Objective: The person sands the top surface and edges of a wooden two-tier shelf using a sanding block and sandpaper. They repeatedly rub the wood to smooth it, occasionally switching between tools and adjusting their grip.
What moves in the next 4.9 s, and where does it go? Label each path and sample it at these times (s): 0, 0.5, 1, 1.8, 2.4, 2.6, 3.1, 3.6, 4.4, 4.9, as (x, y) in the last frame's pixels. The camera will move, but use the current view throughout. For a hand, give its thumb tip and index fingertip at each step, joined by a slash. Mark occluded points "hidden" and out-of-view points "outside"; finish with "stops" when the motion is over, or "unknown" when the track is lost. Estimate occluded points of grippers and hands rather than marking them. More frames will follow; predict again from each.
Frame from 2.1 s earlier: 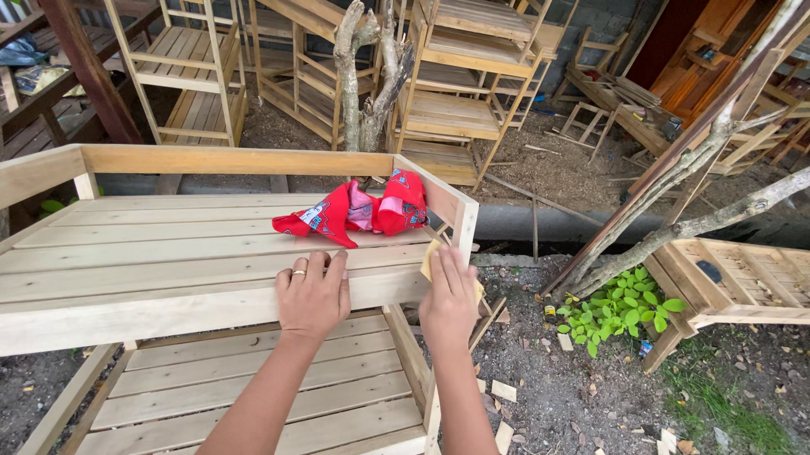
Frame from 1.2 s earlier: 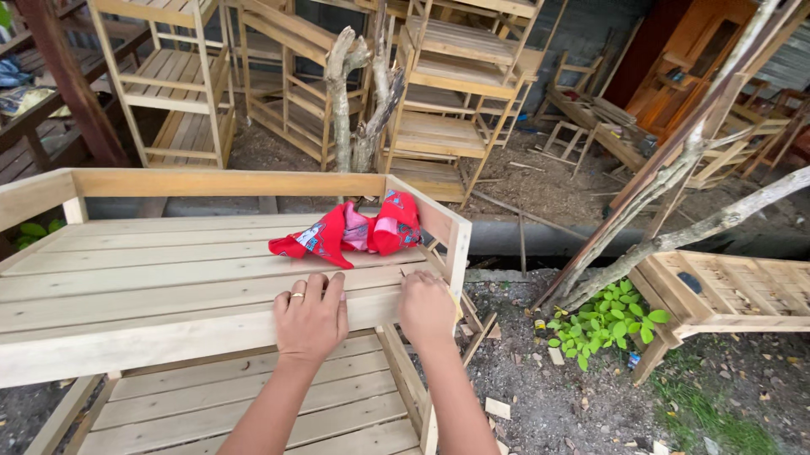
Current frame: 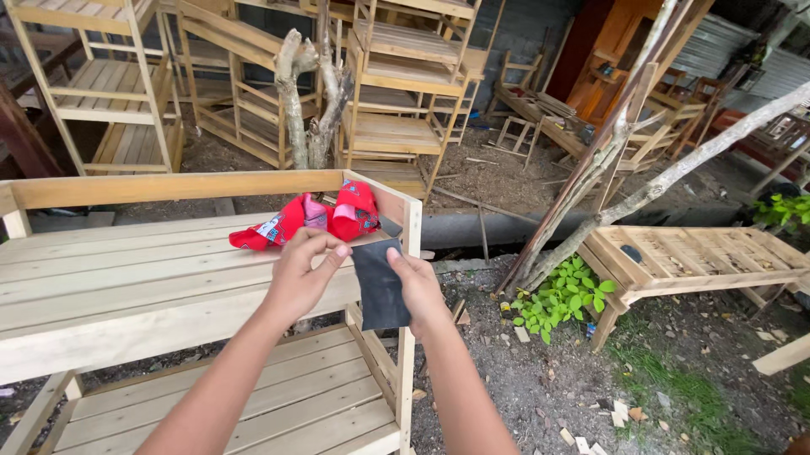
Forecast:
folded sandpaper, black with yellow backing: (382, 284) (382, 296) (400, 298) (400, 218) (399, 228) (399, 248) (395, 207) (393, 281) (390, 264) (394, 238)
left hand: (346, 253)/(343, 251) (367, 260)/(359, 254) (384, 263)/(377, 258) (376, 213)/(367, 193) (369, 226)/(360, 196) (374, 227)/(364, 198) (348, 235)/(328, 212) (354, 244)/(335, 216) (351, 244)/(333, 218) (346, 237)/(324, 211)
right hand: (392, 253)/(376, 262) (396, 258)/(381, 269) (411, 264)/(392, 238) (411, 186)/(412, 175) (406, 217)/(408, 198) (404, 243)/(407, 225) (398, 200)/(406, 183) (398, 274)/(402, 255) (397, 255)/(395, 237) (398, 229)/(401, 208)

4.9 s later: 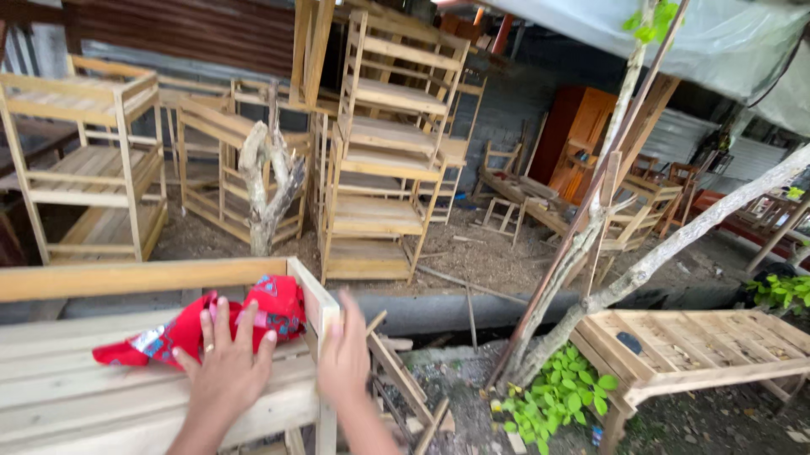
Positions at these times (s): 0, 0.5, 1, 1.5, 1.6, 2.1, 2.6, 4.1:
folded sandpaper, black with yellow backing: (333, 335) (329, 420) (331, 345) (355, 412) (353, 393) (369, 389) (332, 328) (310, 386)
left hand: (273, 332)/(250, 298) (278, 337)/(258, 302) (269, 335)/(248, 304) (272, 347)/(271, 328) (294, 339)/(285, 316) (266, 289)/(256, 261) (223, 346)/(217, 320) (109, 403)/(113, 369)
right hand: (338, 323)/(345, 294) (337, 405)/(347, 374) (333, 335)/(351, 303) (370, 365)/(370, 345) (371, 348)/(367, 330) (384, 345)/(384, 329) (336, 321)/(347, 299) (247, 387)/(253, 377)

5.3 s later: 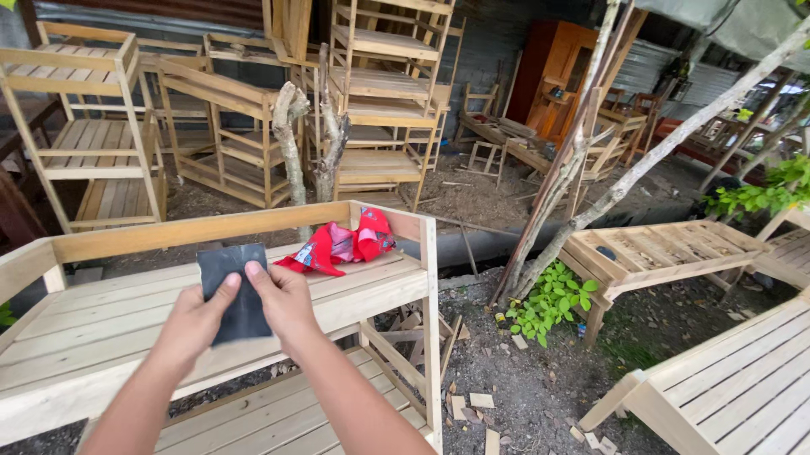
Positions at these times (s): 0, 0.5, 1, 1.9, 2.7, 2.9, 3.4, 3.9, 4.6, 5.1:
folded sandpaper, black with yellow backing: (237, 293) (172, 320) (249, 306) (288, 300) (300, 301) (229, 328) (291, 304) (180, 336) (266, 310) (258, 311)
left hand: (242, 270)/(244, 293) (194, 317)/(168, 344) (255, 307)/(245, 303) (291, 306)/(279, 308) (305, 300)/(301, 288) (226, 337)/(221, 321) (294, 307)/(284, 309) (184, 342)/(171, 338) (263, 317)/(255, 321) (258, 314)/(251, 313)
right hand: (250, 258)/(239, 275) (333, 277)/(336, 278) (343, 268)/(343, 271) (356, 268)/(350, 267) (352, 277)/(348, 276) (351, 278)/(347, 278) stops

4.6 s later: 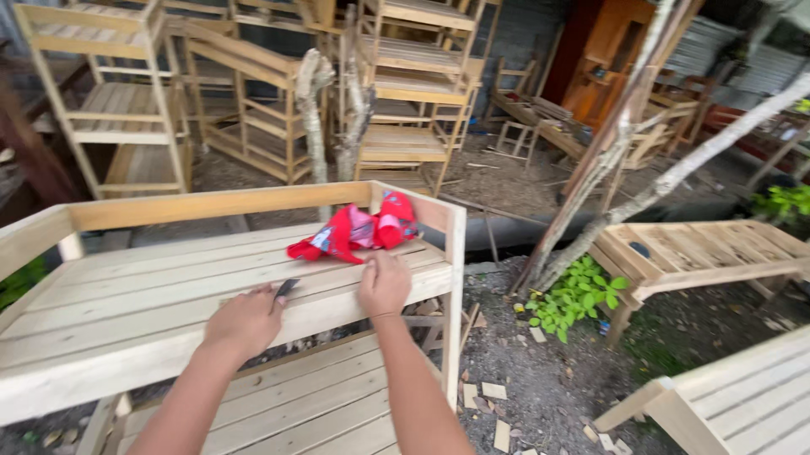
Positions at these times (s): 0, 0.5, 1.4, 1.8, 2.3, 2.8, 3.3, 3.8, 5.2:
folded sandpaper, black with yellow backing: (283, 291) (275, 291) (308, 294) (351, 268) (332, 291) (372, 253) (339, 274) (363, 266) (389, 252)
left hand: (280, 298)/(273, 301) (275, 294)/(268, 292) (306, 299)/(303, 292) (354, 270)/(345, 272) (330, 297)/(326, 289) (370, 243)/(360, 241) (292, 264)/(286, 260) (292, 253)/(287, 257) (303, 269)/(296, 278)
right hand: (369, 261)/(368, 259) (369, 263)/(365, 263) (372, 255)/(371, 261) (377, 258)/(377, 261) (358, 256)/(366, 251) (385, 245)/(380, 252) (348, 282)/(353, 278) (370, 275)/(376, 275) (394, 259)/(401, 268)

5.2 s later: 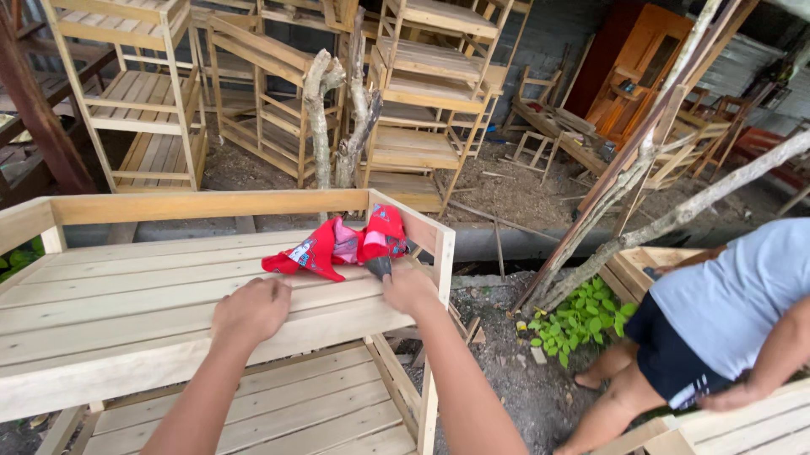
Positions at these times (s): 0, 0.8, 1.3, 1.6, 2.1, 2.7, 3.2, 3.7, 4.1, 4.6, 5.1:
folded sandpaper, black with yellow backing: (381, 268) (364, 274) (338, 275) (340, 286) (317, 282) (179, 309) (170, 315) (201, 311) (59, 348) (330, 291) (161, 321)
left hand: (285, 282)/(279, 289) (283, 277)/(278, 293) (282, 277)/(279, 292) (283, 277)/(278, 292) (282, 277)/(280, 290) (57, 315)/(64, 300) (87, 297)/(89, 269) (61, 308)/(64, 267) (55, 328)/(60, 286) (94, 308)/(84, 265) (101, 298)/(101, 271)
right hand: (384, 276)/(393, 285) (370, 283)/(375, 285) (347, 280)/(356, 280) (350, 297)/(355, 293) (326, 291)/(333, 292) (187, 314)/(198, 307) (174, 326)/(190, 316) (205, 317)/(221, 317) (39, 361)/(47, 340) (326, 295)/(342, 292) (165, 329)/(189, 322)

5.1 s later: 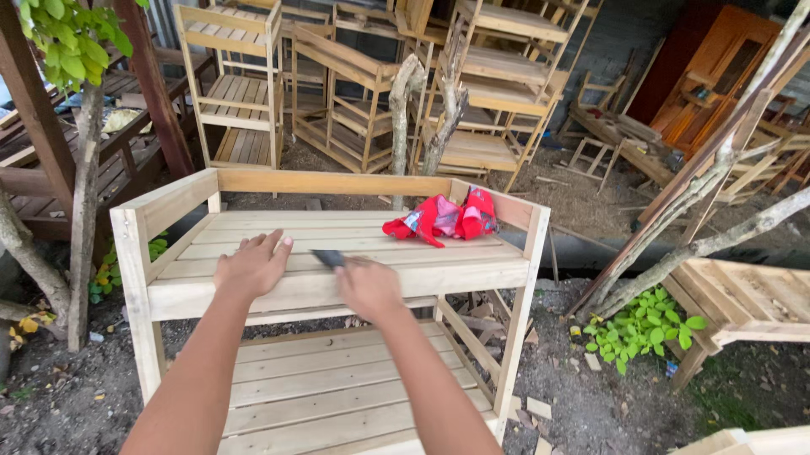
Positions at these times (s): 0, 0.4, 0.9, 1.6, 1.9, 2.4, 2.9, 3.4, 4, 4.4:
folded sandpaper, black with yellow backing: (330, 259) (394, 249) (402, 246) (390, 245) (401, 243) (349, 251) (374, 249) (393, 245) (325, 257) (416, 247)
left hand: (290, 239)/(281, 223) (293, 243)/(280, 222) (285, 239)/(274, 220) (277, 241)/(274, 232) (283, 241)/(274, 238) (283, 244)/(277, 239) (282, 245)/(275, 248) (279, 244)/(274, 248) (282, 242)/(276, 246) (285, 244)/(277, 235)
right hand: (337, 264)/(344, 264) (391, 253)/(398, 263) (403, 249)/(412, 261) (390, 250)/(402, 257) (403, 248)/(412, 261) (353, 260)/(365, 273) (377, 254)/(386, 263) (395, 254)/(407, 266) (324, 263)/(334, 264) (417, 253)/(426, 264)

